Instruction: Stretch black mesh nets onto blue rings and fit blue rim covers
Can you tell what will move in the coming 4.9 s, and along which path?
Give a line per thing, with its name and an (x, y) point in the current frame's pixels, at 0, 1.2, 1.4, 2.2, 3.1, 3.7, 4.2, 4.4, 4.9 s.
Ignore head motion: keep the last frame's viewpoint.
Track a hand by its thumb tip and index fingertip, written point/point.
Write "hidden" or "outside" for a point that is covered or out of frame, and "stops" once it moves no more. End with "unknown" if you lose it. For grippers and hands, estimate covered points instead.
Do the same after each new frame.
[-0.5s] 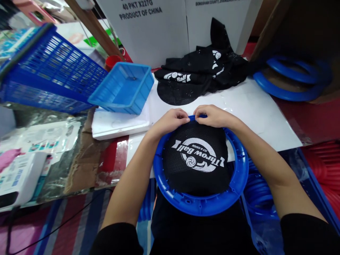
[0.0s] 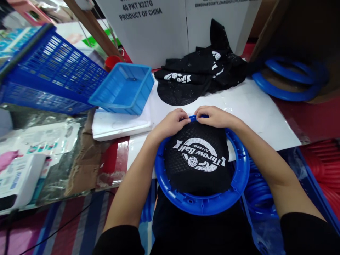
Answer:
blue ring with black mesh net: (202, 165) (211, 148) (214, 150) (199, 153) (202, 158) (202, 159) (204, 158) (204, 156) (204, 155)
left hand: (189, 120)/(189, 123) (182, 126)/(174, 131) (188, 123)/(178, 128) (195, 130)/(188, 125) (188, 133)/(180, 131) (187, 140)/(180, 136) (181, 127)/(179, 128) (181, 125)/(179, 128) (181, 122)/(180, 124)
right hand: (199, 120)/(198, 122) (215, 110)/(219, 114) (218, 119)/(220, 119) (213, 126)/(208, 121) (213, 131)/(211, 128) (215, 128)/(214, 126) (214, 120)/(216, 120) (214, 119)/(217, 119) (214, 116)/(216, 117)

